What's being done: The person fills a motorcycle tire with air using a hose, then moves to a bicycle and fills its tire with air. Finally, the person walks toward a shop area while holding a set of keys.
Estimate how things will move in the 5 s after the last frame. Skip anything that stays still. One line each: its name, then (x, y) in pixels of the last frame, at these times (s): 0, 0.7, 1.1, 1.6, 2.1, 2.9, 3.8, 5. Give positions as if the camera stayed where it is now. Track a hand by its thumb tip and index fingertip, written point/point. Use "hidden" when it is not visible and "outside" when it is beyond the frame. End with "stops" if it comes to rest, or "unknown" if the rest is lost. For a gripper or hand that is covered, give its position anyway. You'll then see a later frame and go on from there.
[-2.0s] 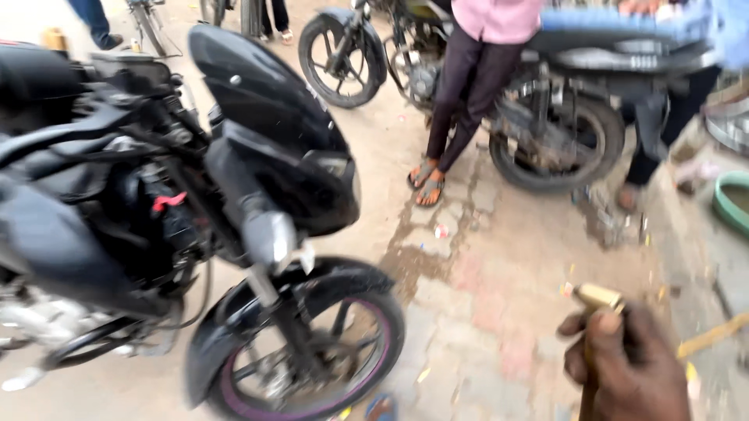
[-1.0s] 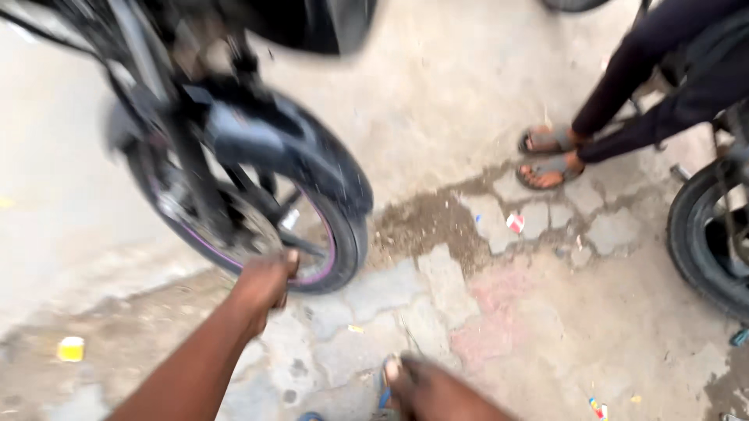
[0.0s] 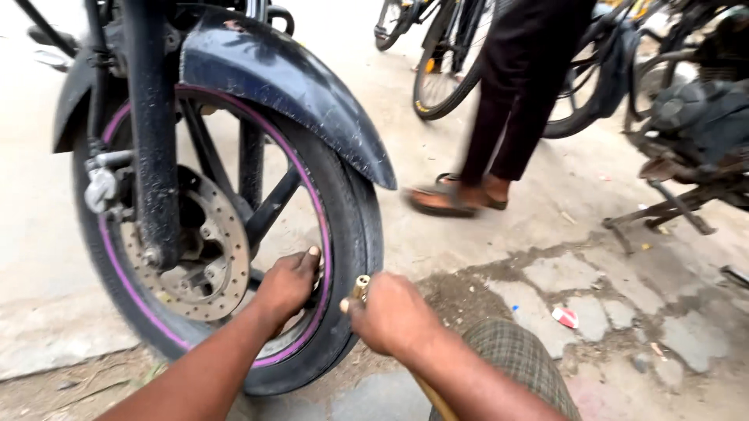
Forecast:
yellow air hose with brass nozzle: (424, 386) (427, 395) (437, 417) (398, 343) (337, 356) (333, 370) (306, 335) (265, 352)
left hand: (317, 252)/(320, 268) (313, 254)/(315, 278) (300, 276)/(306, 294) (343, 280)/(366, 312) (296, 284)/(316, 313) (250, 268)/(262, 281) (250, 268)/(271, 286) (282, 267)/(254, 269)
right hand: (347, 305)/(374, 308) (342, 315)/(369, 316) (342, 345)/(381, 313) (399, 378)/(416, 333) (365, 389)/(369, 372) (348, 301)/(372, 290) (311, 378)/(330, 354) (224, 398)/(252, 399)

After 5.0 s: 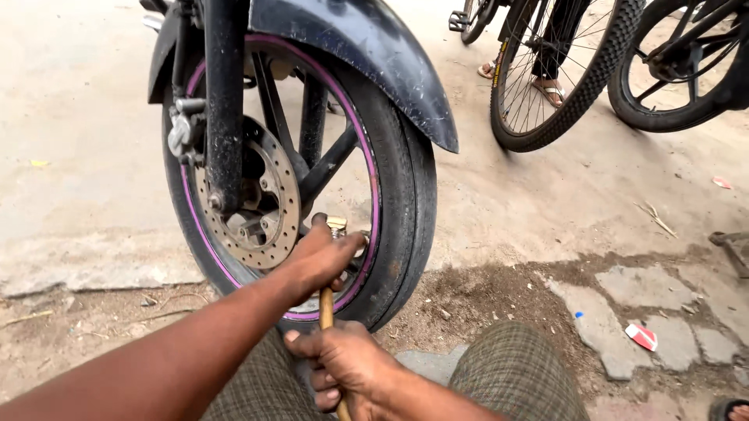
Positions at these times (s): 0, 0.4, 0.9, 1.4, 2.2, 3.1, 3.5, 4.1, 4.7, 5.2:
yellow air hose with brass nozzle: (326, 306) (334, 360) (322, 352) (322, 348) (322, 346) (318, 335) (320, 334) (327, 334) (329, 337) (400, 318)
left hand: (352, 231)/(325, 230) (349, 263)/(332, 229) (350, 269)/(346, 234) (352, 274)/(348, 239) (351, 271)/(347, 233) (351, 269)/(348, 233) (350, 266)/(343, 228) (355, 257)/(350, 234) (346, 274)/(339, 253) (253, 272)/(264, 279)
right hand: (288, 337)/(311, 345) (376, 304)/(390, 304) (406, 195)/(434, 200) (409, 200)/(437, 200) (411, 196)/(442, 195) (445, 182)/(406, 201) (444, 182)/(409, 203) (444, 179)/(406, 199) (448, 184)/(408, 203) (421, 294)/(430, 294)

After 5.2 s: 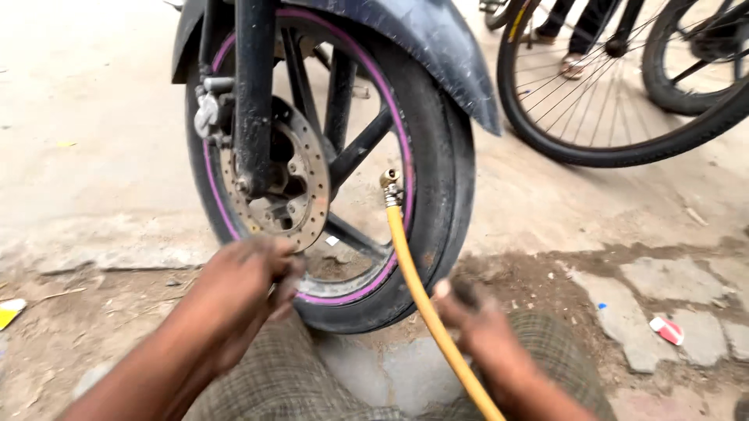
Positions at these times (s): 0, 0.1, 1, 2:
yellow air hose with brass nozzle: (421, 298) (421, 306) (527, 303) (526, 299)
left hand: (278, 251)/(288, 258) (305, 238)/(317, 236) (382, 197)/(383, 215) (390, 211)/(389, 219)
right hand: (444, 274)/(451, 276) (440, 289)/(439, 303) (555, 356)/(541, 370) (558, 359)/(538, 367)

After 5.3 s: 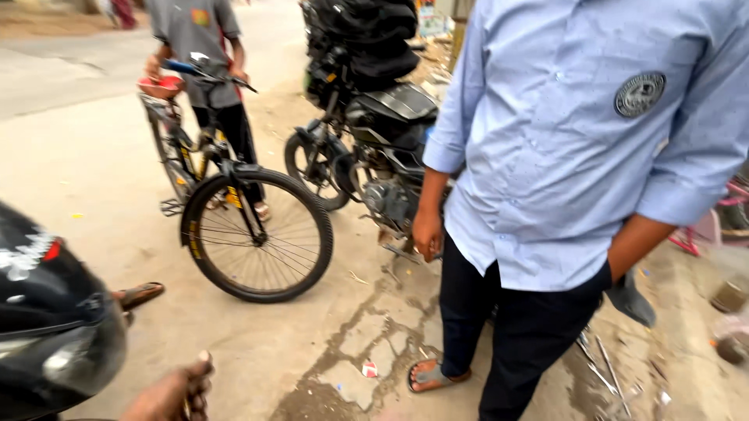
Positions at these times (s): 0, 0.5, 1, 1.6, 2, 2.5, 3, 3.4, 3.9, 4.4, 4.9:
yellow air hose with brass nozzle: hidden hidden (426, 309) (345, 338) (328, 323) (354, 324) (370, 314) (376, 304) (365, 302) (350, 302) (351, 326)
bicycle front wheel with knobby tire: (258, 236) (258, 236) (258, 236) (296, 311) (318, 283) (253, 285) (226, 295) (201, 302) (239, 289) (210, 329) (205, 339)
small brass valve tool: hidden (237, 404) hidden hidden hidden (288, 362) hidden hidden hidden hidden hidden
left hand: (215, 356)/(213, 380) (247, 368)/(247, 380) (244, 376)/(235, 404) (282, 304)/(274, 314) (285, 297)/(286, 296) (275, 323)/(286, 321) (256, 293)/(275, 297) (264, 329)/(280, 329) (269, 286)/(281, 291) (304, 358)/(302, 351) (302, 357)/(301, 353)

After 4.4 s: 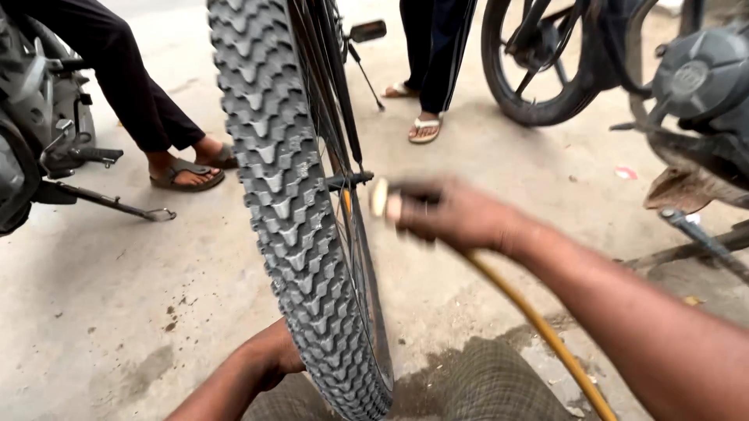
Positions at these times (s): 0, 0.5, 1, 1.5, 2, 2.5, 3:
yellow air hose with brass nozzle: (509, 292) (482, 344) (468, 332) (455, 344) (431, 320) (429, 326) (429, 327)
bicycle front wheel with knobby tire: (302, 210) (294, 204) (293, 192) (290, 192) (292, 200) (295, 194) (297, 190)
left hand: (354, 340)/(363, 322) (352, 335)/(360, 323) (318, 305)/(336, 303) (346, 306)/(352, 309) (327, 308)/(342, 306) (348, 301)/(359, 294) (357, 306)/(374, 303)
right hand: (393, 205)/(382, 184) (396, 290)/(389, 278) (409, 273)/(397, 271) (394, 299)/(390, 316) (397, 288)/(393, 309) (397, 294)/(393, 317) (400, 295)/(400, 322)

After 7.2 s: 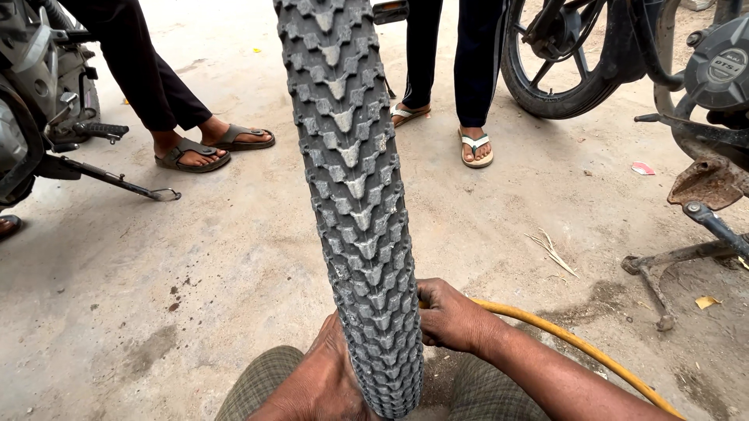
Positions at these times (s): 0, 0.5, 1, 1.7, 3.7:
yellow air hose with brass nozzle: (550, 329) (550, 323) (541, 328) (595, 354) (565, 332)
right hand: (391, 313)/(387, 316) (395, 309)/(392, 310) (392, 320)/(389, 322) (466, 318)/(456, 329) (399, 343)/(393, 326)

